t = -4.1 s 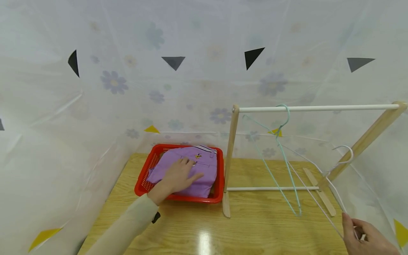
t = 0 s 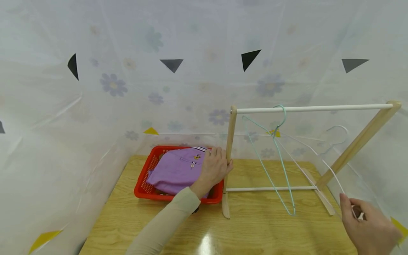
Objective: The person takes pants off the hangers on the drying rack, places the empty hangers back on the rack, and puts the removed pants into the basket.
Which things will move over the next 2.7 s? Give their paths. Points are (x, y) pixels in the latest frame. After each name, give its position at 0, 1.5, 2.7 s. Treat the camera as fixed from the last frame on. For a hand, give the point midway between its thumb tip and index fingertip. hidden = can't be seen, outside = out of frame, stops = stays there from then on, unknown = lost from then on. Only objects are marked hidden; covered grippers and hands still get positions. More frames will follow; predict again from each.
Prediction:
white wire hanger: (315, 165) (314, 143) hidden
right hand: (348, 199) (347, 171) unknown

